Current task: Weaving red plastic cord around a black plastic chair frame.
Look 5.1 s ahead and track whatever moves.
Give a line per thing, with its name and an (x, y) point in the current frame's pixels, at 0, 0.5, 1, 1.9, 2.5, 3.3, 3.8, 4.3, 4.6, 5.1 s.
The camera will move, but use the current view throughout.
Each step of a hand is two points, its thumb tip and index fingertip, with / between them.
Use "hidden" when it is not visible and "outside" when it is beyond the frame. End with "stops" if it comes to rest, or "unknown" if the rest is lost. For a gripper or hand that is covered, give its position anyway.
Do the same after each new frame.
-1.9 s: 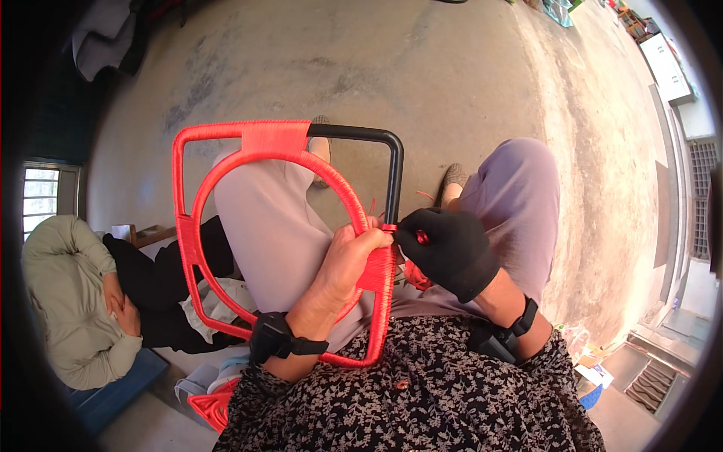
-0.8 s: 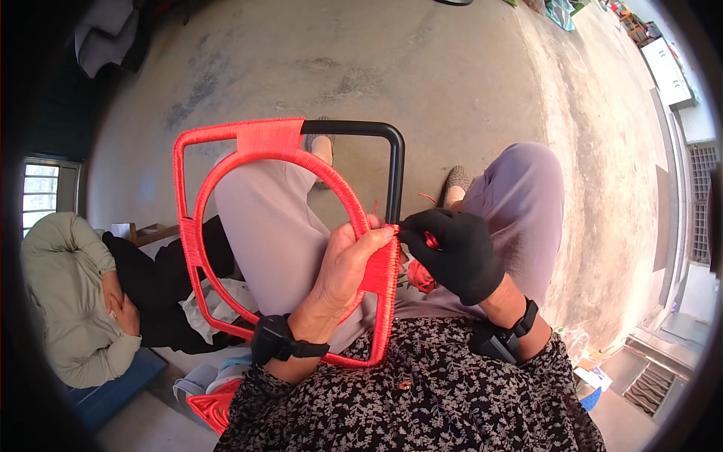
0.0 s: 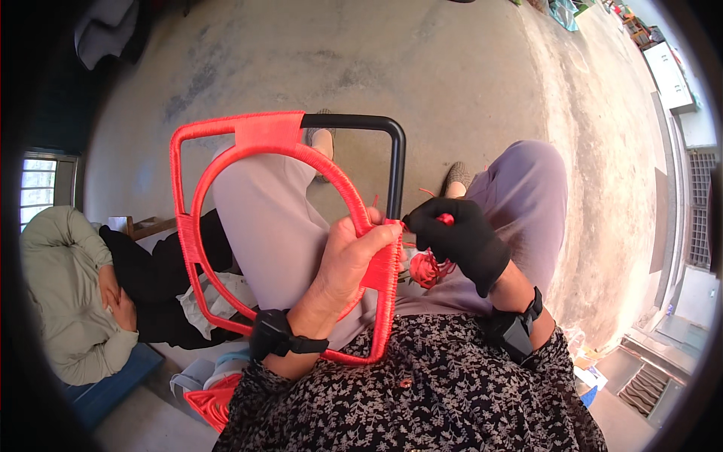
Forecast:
black chair frame wrapped in red cord: (286, 234) (286, 234) (288, 233) (288, 233) (286, 233) (287, 238) (280, 242) (272, 239) stops
bundle of red plastic cord: (439, 241) (443, 236) (427, 246) (426, 244) (435, 229) (438, 236) (462, 228) (449, 222) (428, 254) (436, 238)
left hand: (394, 226)/(387, 233) (374, 213)/(390, 228) (391, 229)/(395, 229) (382, 222)/(389, 228) (399, 223)/(391, 230) (385, 233)/(384, 225) (373, 223)/(374, 220) (362, 220)/(365, 212) (375, 219)/(374, 212) (383, 220)/(378, 215)
right hand: (415, 221)/(415, 227) (418, 219)/(414, 215) (410, 231)/(411, 225) (408, 227)/(411, 223) (408, 204)/(403, 206) (420, 209)/(412, 206) (440, 203)/(430, 202) (437, 220)/(432, 205) (403, 243)/(396, 231) (420, 228)/(413, 224)

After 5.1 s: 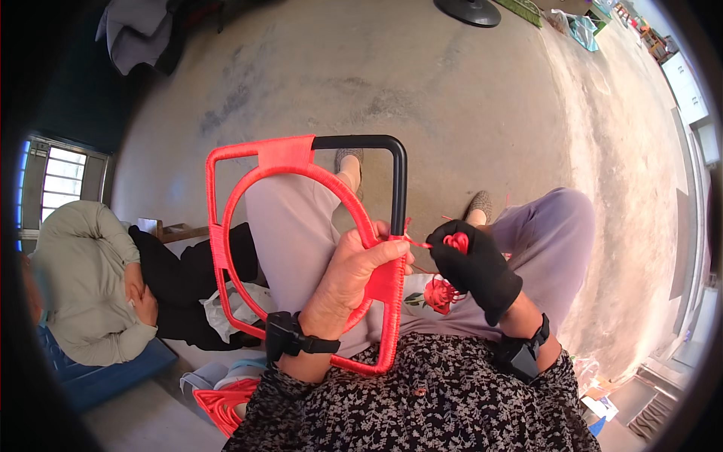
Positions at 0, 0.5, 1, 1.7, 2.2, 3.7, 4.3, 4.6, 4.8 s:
bundle of red plastic cord: (451, 262) (451, 236) (510, 217) (459, 248) (462, 236) (488, 237) (385, 218) (385, 220) (388, 228)
left hand: (402, 243)/(399, 238) (412, 245)/(409, 243) (407, 250)/(405, 247) (404, 242)/(410, 247) (410, 245)/(410, 252) (394, 241)/(401, 244) (388, 235)/(385, 213) (389, 234)/(390, 220) (367, 222)/(379, 204)
right hand: (437, 252)/(430, 248) (430, 232)/(431, 250) (486, 200)/(475, 204) (444, 234)/(435, 235) (447, 232)/(449, 229) (483, 244)/(481, 226) (395, 241)/(395, 204) (420, 221)/(425, 181) (411, 235)/(425, 184)

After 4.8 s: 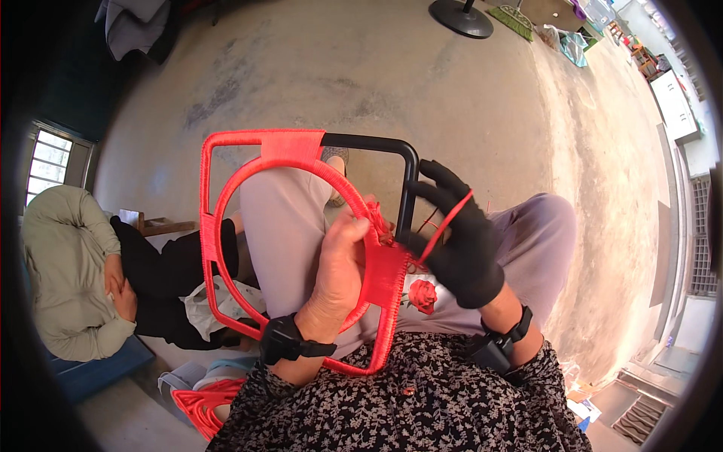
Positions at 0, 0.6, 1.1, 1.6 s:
bundle of red plastic cord: (381, 226) (459, 244) (524, 252) (548, 252)
left hand: (361, 219)/(372, 202) (373, 233)/(376, 210) (390, 239)/(391, 219) (385, 235)/(390, 217)
right hand: (405, 233)/(421, 183) (467, 256)/(466, 239) (560, 229)/(548, 240) (593, 230)/(583, 219)

